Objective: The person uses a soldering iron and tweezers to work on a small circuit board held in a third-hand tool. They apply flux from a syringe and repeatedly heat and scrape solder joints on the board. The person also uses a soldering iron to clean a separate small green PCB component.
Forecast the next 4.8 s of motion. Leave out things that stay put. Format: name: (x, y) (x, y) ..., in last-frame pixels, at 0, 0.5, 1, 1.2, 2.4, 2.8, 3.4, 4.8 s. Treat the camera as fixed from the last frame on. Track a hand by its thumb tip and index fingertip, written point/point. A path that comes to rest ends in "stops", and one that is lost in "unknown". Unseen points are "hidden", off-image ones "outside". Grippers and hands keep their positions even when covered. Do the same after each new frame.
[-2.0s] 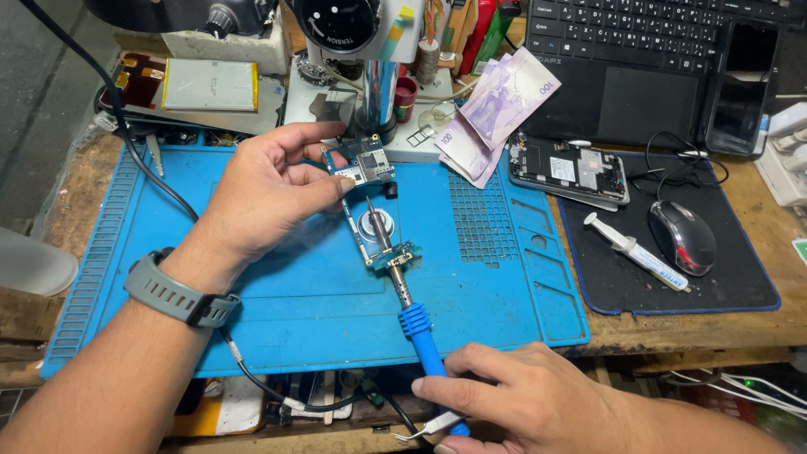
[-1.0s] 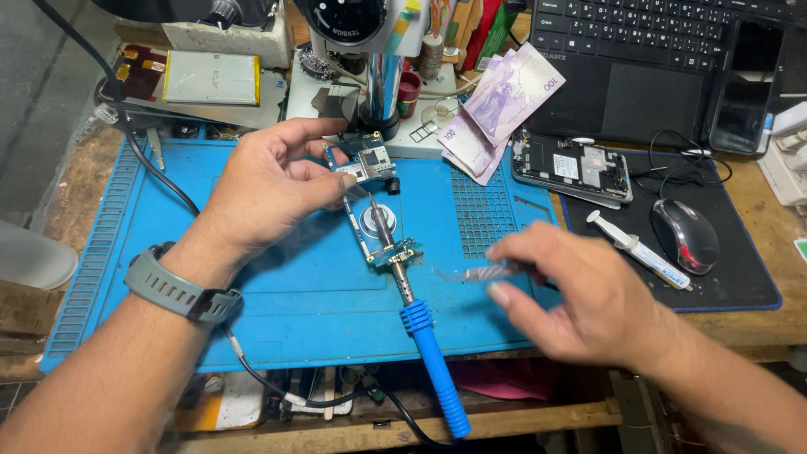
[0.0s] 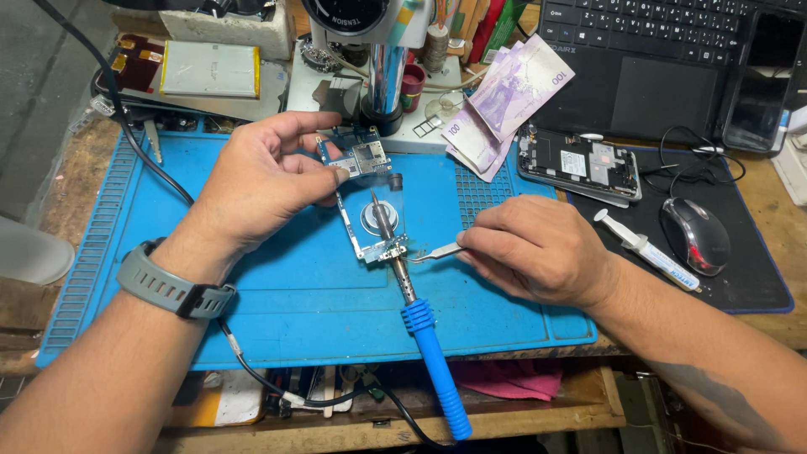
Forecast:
right hand: (460, 255)/(466, 238) (458, 256)/(462, 241) (456, 255)/(463, 238) (457, 256)/(463, 237) (459, 260)/(463, 244) (456, 260)/(464, 246) (456, 261)/(464, 249) (455, 260)/(477, 259)

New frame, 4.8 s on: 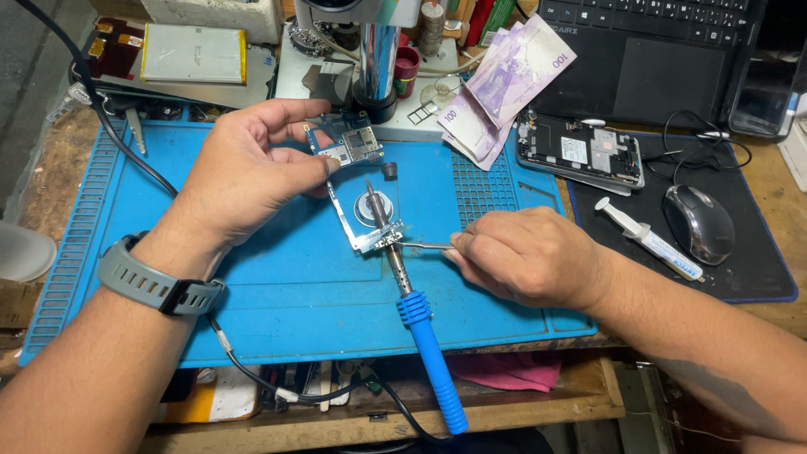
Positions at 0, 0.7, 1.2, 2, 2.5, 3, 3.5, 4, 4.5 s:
blue-green phone circuit board: (347, 146) (345, 145) (347, 147) (348, 150) (353, 169) (288, 177) (308, 191) stops
blue-handled soldering iron: (414, 309) (414, 309) (414, 309) (414, 309) (414, 309) (532, 315) (578, 317) (574, 335) (574, 336)
curved metal tweezers: (446, 247) (452, 243) (444, 237) (507, 206) stops
left hand: (327, 164)/(327, 106) (328, 164)/(327, 107) (326, 163)/(327, 105) (327, 160)/(330, 109) (333, 186)/(331, 131) (289, 223)/(251, 117) (301, 239)/(293, 141) stops
right hand: (449, 251)/(472, 250) (457, 248)/(464, 232) (467, 244)/(446, 223) (543, 327)/(498, 276) (457, 367)/(421, 357) (530, 378)/(553, 354) (641, 357)/(623, 328) (638, 369)/(624, 338) (640, 368)/(623, 340)

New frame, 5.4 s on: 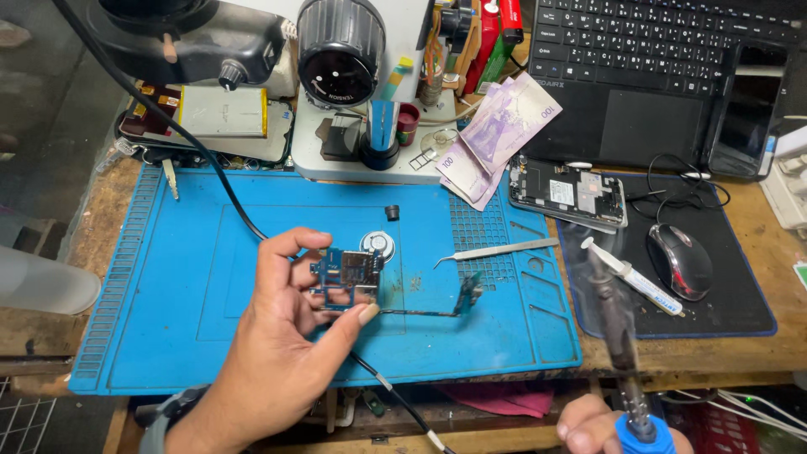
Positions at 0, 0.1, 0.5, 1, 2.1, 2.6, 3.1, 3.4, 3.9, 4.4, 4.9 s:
blue-green phone circuit board: (351, 280) (329, 288) (319, 282) (295, 337) (319, 274) (322, 277) (360, 372) (360, 363) (338, 351) (338, 349) (365, 336)
blue-handled soldering iron: (643, 431) (620, 434) (599, 418) (599, 430) (541, 398) (544, 396) (586, 387) (584, 384) (574, 389) (573, 390) (595, 408)
left hand: (361, 316)/(326, 244) (341, 324)/(308, 255) (333, 315)/(292, 251) (307, 356)/(273, 293) (315, 304)/(301, 232) (320, 304)/(305, 236) (371, 399)/(357, 357) (348, 386)/(361, 383) (317, 394)/(320, 373) (328, 392)/(319, 349) (358, 381)/(340, 336)
right hand: outside/(568, 431) outside/(571, 433) (589, 440)/(567, 418) outside/(578, 433) (579, 429)/(577, 403) (585, 430)/(580, 401) (640, 449)/(631, 410) (637, 447)/(627, 408) (626, 442)/(614, 409) (624, 442)/(612, 410) (640, 447)/(589, 409)

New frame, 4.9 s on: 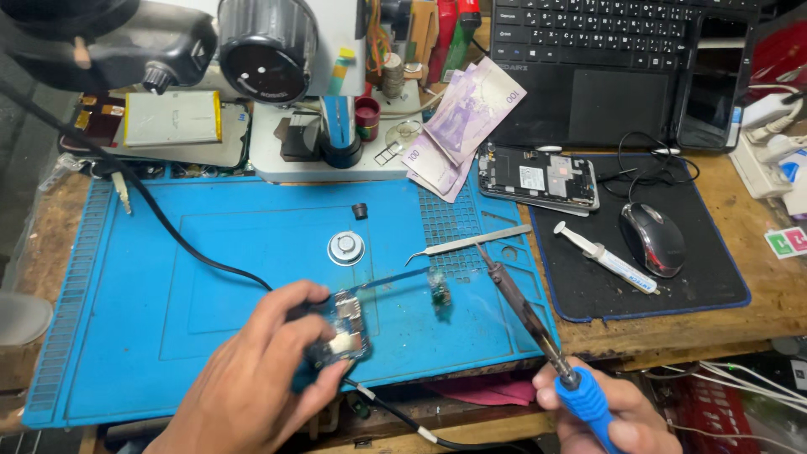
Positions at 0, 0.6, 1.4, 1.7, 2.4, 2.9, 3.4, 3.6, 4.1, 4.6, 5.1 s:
blue-green phone circuit board: (344, 328) (306, 340) (309, 336) (309, 336) (309, 334) (295, 316) (340, 368) (401, 286) (358, 289) (351, 365) (345, 368)
blue-handled soldering iron: (579, 388) (549, 368) (556, 371) (556, 371) (561, 367) (695, 308) outside (766, 174) (641, 278) (618, 351) (607, 349)
left hand: (339, 375)/(317, 330) (299, 384)/(294, 321) (302, 379)/(295, 320) (301, 379)/(295, 322) (304, 378)/(295, 319) (295, 366)/(264, 293) (350, 414)/(292, 336) (395, 332)/(366, 243) (352, 336)/(317, 251) (350, 401)/(324, 331) (346, 409)/(316, 339)
right hand: (625, 425)/(575, 389) (621, 413)/(589, 364) (642, 410)/(599, 367) (643, 409)/(600, 367) (645, 396)/(600, 367) (751, 386)/(733, 332) (707, 136)/(729, 157) (710, 120)/(732, 153) (731, 231)/(662, 256) (724, 354)/(660, 348) (700, 342)/(646, 345)

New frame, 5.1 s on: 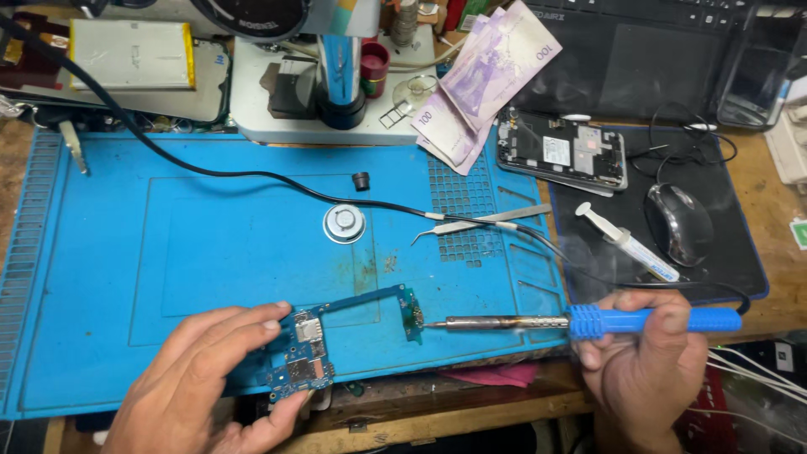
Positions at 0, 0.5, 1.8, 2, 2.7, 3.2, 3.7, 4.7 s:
blue-green phone circuit board: (304, 351) (295, 352) (294, 351) (294, 350) (295, 352) (288, 345) stops
blue-handled soldering iron: (585, 322) (570, 309) (565, 307) (563, 307) (566, 308) (581, 320) (568, 318) (561, 314)
left hand: (306, 393)/(267, 321) (297, 394)/(255, 325) (296, 394)/(264, 315) (297, 394)/(264, 316) (294, 397)/(256, 320) (292, 383)/(241, 309) (293, 387)/(245, 307) (294, 388)/(251, 302)
right hand: (681, 314)/(624, 317) (659, 296)/(610, 309) (651, 289)/(608, 297) (646, 290)/(605, 290) (665, 290)/(614, 294) (692, 318)/(624, 309) (668, 316)/(613, 308) (656, 310)/(605, 306)

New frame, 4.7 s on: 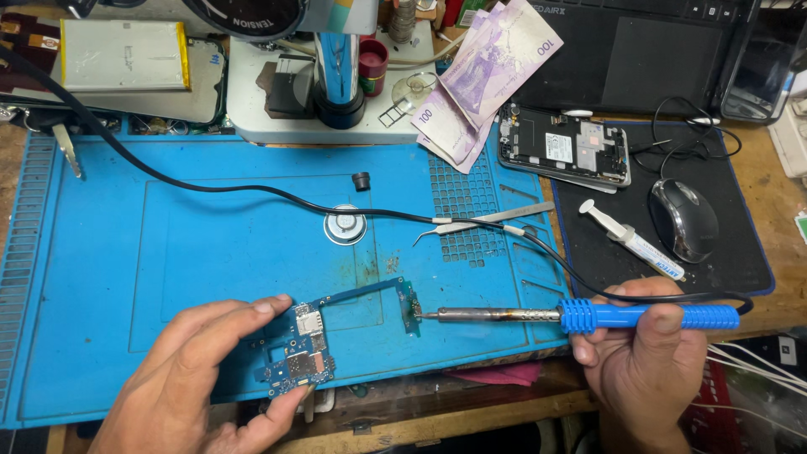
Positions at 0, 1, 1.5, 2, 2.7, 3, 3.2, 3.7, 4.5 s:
blue-green phone circuit board: (303, 346) (303, 347) (303, 347) (302, 346) (306, 343) (289, 344) (297, 339) (288, 337) (294, 348)
blue-handled soldering iron: (577, 317) (576, 315) (576, 314) (575, 316) (579, 316) (637, 331) (622, 329) (597, 314) (588, 310)
left hand: (304, 390)/(262, 303) (304, 392)/(266, 302) (303, 393)/(264, 302) (302, 391)/(263, 302) (307, 388)/(265, 299) (289, 389)/(229, 299) (296, 383)/(236, 289) (289, 378)/(200, 291) (292, 392)/(233, 294)
right hand: (679, 315)/(623, 309) (676, 310)/(623, 304) (672, 308)/(626, 301) (671, 312)/(622, 299) (676, 312)/(626, 304) (747, 325)/(663, 328) (747, 327)/(660, 325) (721, 324)/(642, 313) (704, 311)/(629, 304)

